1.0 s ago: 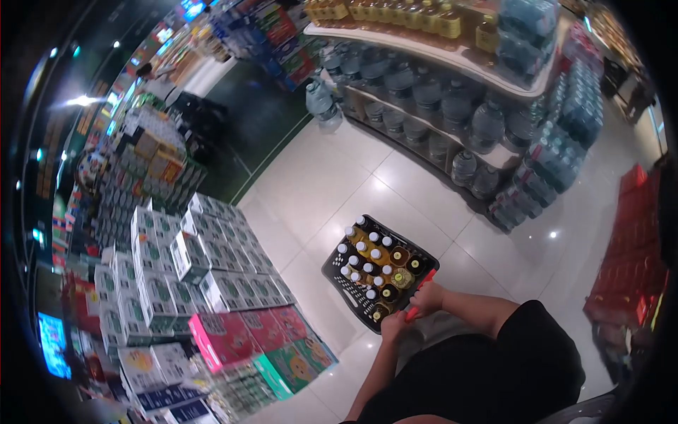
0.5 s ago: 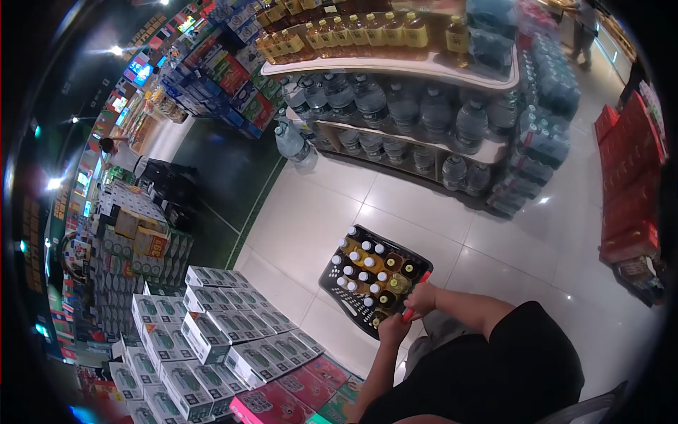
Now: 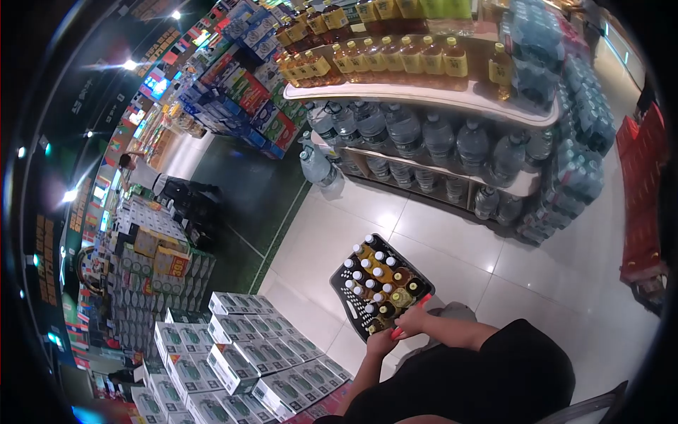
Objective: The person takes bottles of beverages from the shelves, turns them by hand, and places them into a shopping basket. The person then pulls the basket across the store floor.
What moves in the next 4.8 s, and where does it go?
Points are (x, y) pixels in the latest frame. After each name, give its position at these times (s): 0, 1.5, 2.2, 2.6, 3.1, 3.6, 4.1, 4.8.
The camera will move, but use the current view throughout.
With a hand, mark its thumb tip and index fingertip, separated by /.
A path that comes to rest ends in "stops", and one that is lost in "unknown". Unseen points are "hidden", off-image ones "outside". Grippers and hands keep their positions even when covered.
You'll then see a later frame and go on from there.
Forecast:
black shopping basket with red handle, filled with bottles: (380, 286) (339, 285) (352, 285) (358, 268) (385, 240) (403, 220) (410, 219) (409, 215)
left hand: (399, 337)/(392, 334) (326, 336)/(330, 332) (321, 327)/(322, 322) (330, 308)/(331, 301) (353, 280)/(351, 276) (369, 263)/(369, 259) (376, 255)/(376, 251) (377, 253)/(375, 249)
right hand: (399, 339)/(406, 325) (326, 338)/(341, 335) (335, 332)/(340, 332) (329, 312)/(341, 313) (351, 286)/(363, 289) (372, 253)/(376, 243) (330, 407)/(319, 407) (342, 363)/(345, 365)

